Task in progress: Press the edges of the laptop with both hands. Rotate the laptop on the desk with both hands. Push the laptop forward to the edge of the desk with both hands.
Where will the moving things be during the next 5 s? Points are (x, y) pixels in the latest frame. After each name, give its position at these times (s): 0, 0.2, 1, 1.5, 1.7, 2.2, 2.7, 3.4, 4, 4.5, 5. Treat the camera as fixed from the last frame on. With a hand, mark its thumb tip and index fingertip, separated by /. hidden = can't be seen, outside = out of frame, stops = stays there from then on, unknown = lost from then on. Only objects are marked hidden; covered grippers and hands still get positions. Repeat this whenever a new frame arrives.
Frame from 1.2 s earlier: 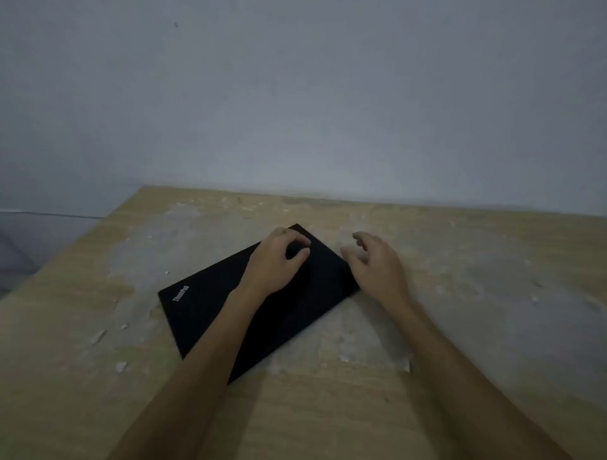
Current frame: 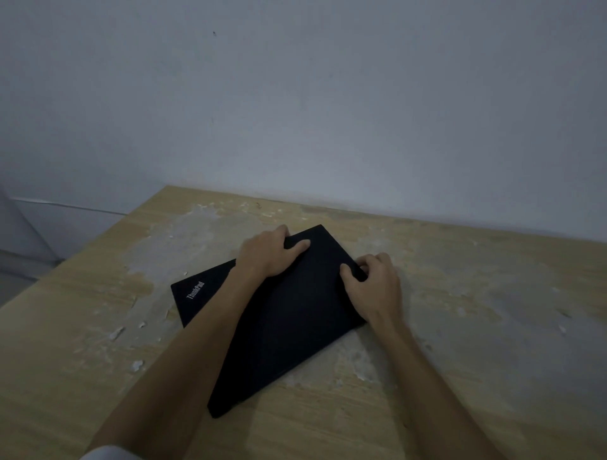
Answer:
black ThinkPad laptop: (273, 308) (271, 307) (328, 290) (375, 313) (377, 315) (368, 290) (382, 236) (389, 244) (385, 259) (377, 259) (373, 268)
left hand: (307, 240)/(284, 244) (304, 228)/(276, 254) (301, 204)/(297, 226) (376, 205)/(357, 229) (399, 204)/(367, 229) (356, 165)/(321, 203) (283, 145)/(285, 193) (298, 187)/(311, 201) (312, 212)/(319, 221) (315, 216)/(314, 236) (316, 228)/(314, 237)
right hand: (344, 263)/(354, 267) (346, 254)/(351, 256) (393, 221)/(386, 219) (411, 222)/(396, 226) (411, 222)/(396, 226) (404, 221)/(396, 223) (463, 177)/(489, 173) (470, 192)/(466, 205) (452, 218)/(453, 242) (437, 228)/(443, 246) (430, 247)/(437, 254)

